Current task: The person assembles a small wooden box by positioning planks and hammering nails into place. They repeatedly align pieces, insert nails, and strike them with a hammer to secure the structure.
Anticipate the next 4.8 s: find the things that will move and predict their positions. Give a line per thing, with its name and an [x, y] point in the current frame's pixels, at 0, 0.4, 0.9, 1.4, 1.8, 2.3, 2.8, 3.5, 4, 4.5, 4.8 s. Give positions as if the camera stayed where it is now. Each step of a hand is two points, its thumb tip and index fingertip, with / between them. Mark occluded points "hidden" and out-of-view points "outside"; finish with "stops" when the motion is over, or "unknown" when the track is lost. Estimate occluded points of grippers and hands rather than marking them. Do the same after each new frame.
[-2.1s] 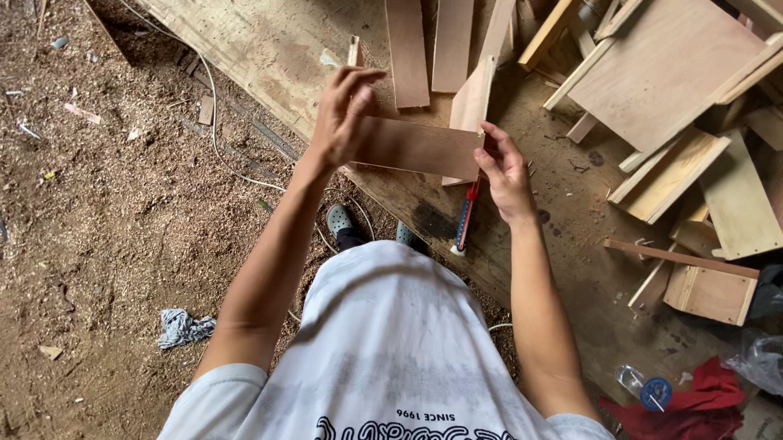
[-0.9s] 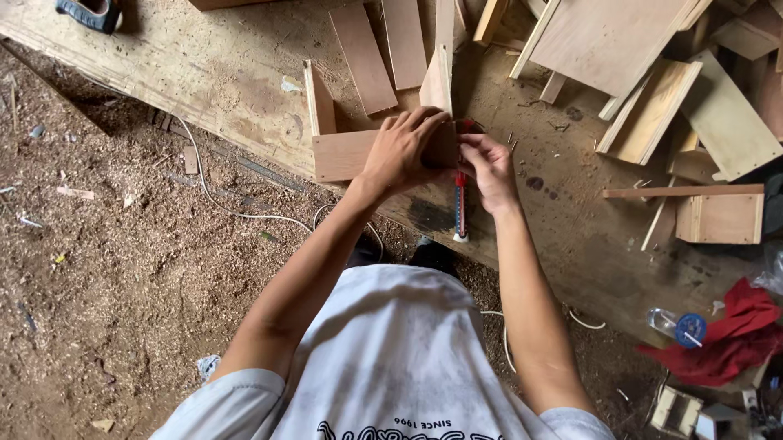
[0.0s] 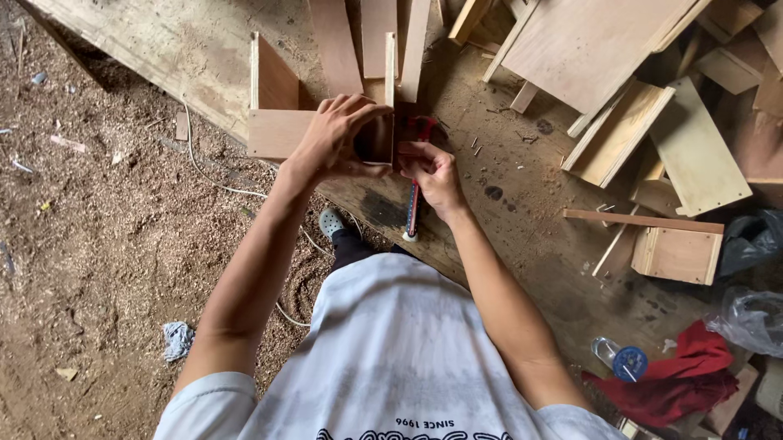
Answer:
small metal nail: hidden hidden hidden [510, 145] [523, 138] [497, 145] [427, 150] hidden hidden hidden hidden
left hand: [385, 175]/[389, 107] [474, 194]/[486, 160] [508, 158]/[508, 153] [496, 168]/[497, 164] [499, 161]/[502, 161] [496, 154]/[492, 141] [426, 163]/[425, 148] [359, 114]/[355, 110] stops
right hand: [407, 161]/[401, 147] [483, 186]/[483, 178] [517, 176]/[518, 170] [516, 152]/[515, 150] [523, 150]/[522, 146] [506, 144]/[501, 139] [432, 153]/[433, 152] [382, 170]/[389, 126] [398, 106]/[409, 85] [376, 93]/[407, 73] [377, 94]/[408, 72]

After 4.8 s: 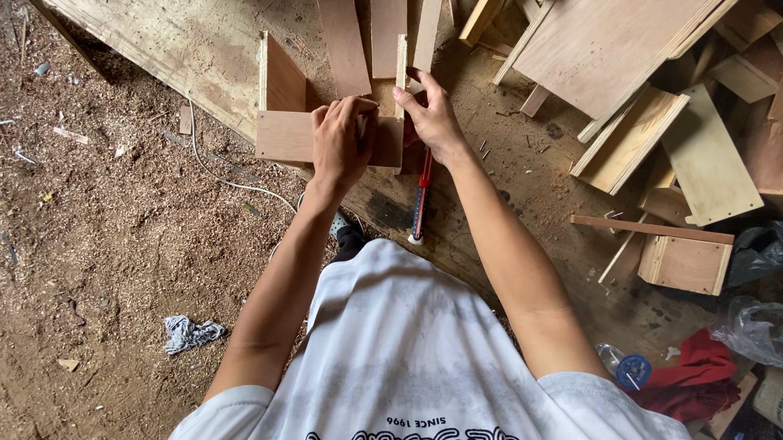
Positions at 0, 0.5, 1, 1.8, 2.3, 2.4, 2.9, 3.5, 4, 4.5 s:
red claw hammer: [423, 181] [423, 181] [423, 181] [428, 177] [448, 120] [447, 121] [446, 190] [437, 187] [435, 180] [437, 201]
right hand: [395, 91]/[423, 70] [394, 90]/[423, 70] [396, 89]/[423, 69] [424, 161]/[427, 161] [422, 105]/[442, 98] [425, 108]/[437, 107] [443, 166]/[436, 183] [434, 165]/[428, 183] [432, 159]/[425, 174] [432, 182]/[427, 197]

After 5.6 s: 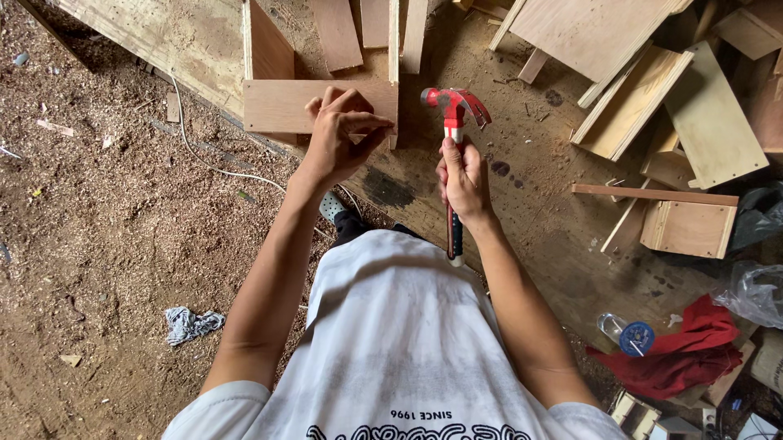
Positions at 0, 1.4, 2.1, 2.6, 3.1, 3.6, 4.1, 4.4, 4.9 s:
right hand: [448, 141]/[441, 157] [430, 154]/[445, 160] stops

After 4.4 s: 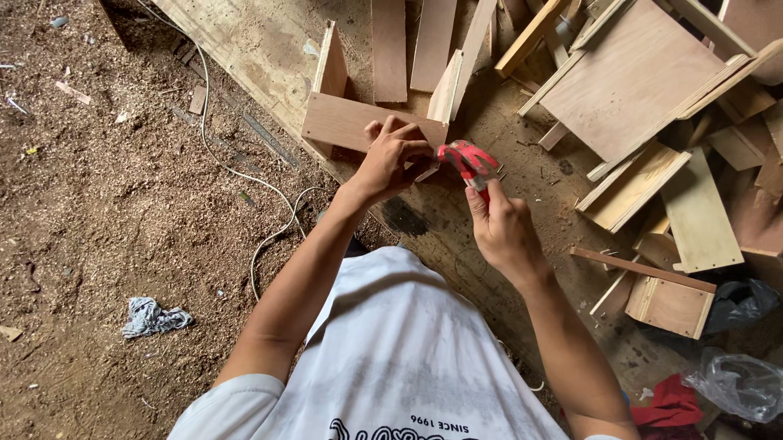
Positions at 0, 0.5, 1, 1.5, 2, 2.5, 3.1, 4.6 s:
red claw hammer: [481, 189] [478, 194] [482, 192] [478, 197] [486, 192] [474, 195] [496, 199] [493, 188]
left hand: [427, 168]/[431, 156] [431, 167]/[435, 153] [426, 169]/[434, 155] [430, 169]/[433, 156] [428, 169]/[434, 160] [428, 171]/[434, 153] [420, 182]/[438, 117] [427, 183]/[446, 118]
right hand: [469, 185]/[477, 195] [467, 190]/[476, 202] [469, 192]/[474, 197] [466, 193]/[474, 206] [477, 193]/[477, 189] [465, 197]/[472, 205] [485, 182]/[483, 194] [477, 180]/[492, 197]

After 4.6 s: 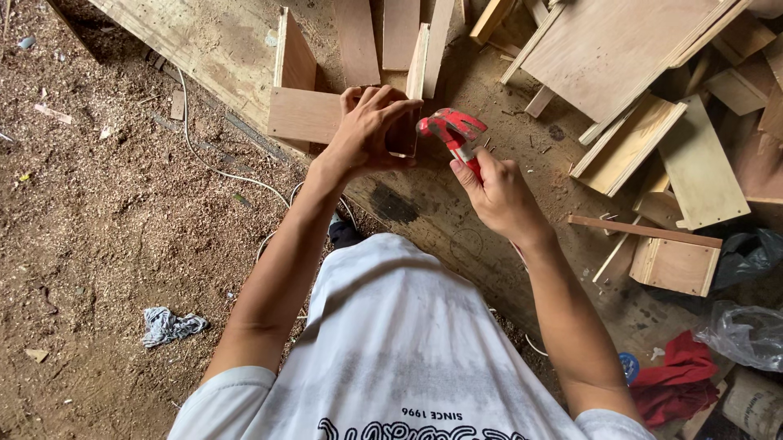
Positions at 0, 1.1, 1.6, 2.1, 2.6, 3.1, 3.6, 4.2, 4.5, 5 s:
red claw hammer: [472, 169] [464, 179] [455, 179] [472, 180] [456, 181] [470, 184] [455, 178] [455, 178] [468, 182] [452, 182]
right hand: [454, 162]/[473, 177] [444, 177]/[457, 173] [446, 183]/[460, 188] [450, 181]/[457, 173] [447, 183]/[459, 189] [445, 181]/[455, 173] [448, 182]/[461, 187] [444, 179]/[453, 182] [443, 178]/[452, 174] [444, 182]/[457, 188]

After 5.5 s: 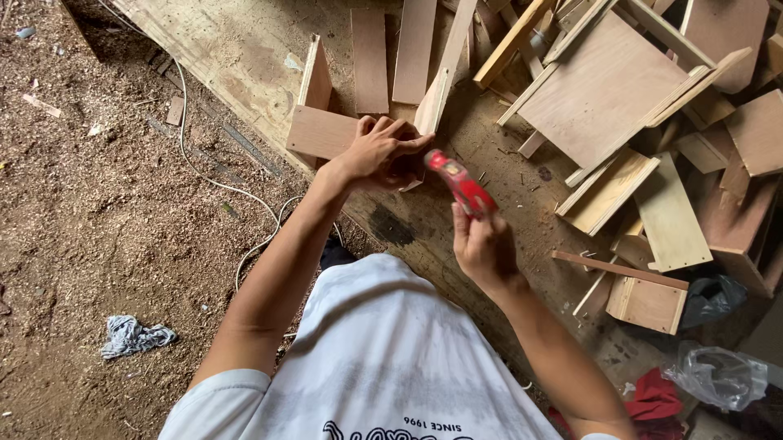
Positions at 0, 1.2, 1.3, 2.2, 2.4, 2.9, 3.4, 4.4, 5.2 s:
red claw hammer: [475, 208] [462, 203] [483, 205] [483, 215] [453, 208] [470, 204] [484, 212] [447, 206] [447, 207]
right hand: [453, 203]/[460, 202] [449, 201]/[456, 206] [468, 203]/[466, 201] [459, 207]/[461, 202] [444, 205]/[455, 215] [456, 203]/[459, 201] [463, 204]/[462, 200] [439, 206]/[452, 213] [437, 207]/[451, 212]

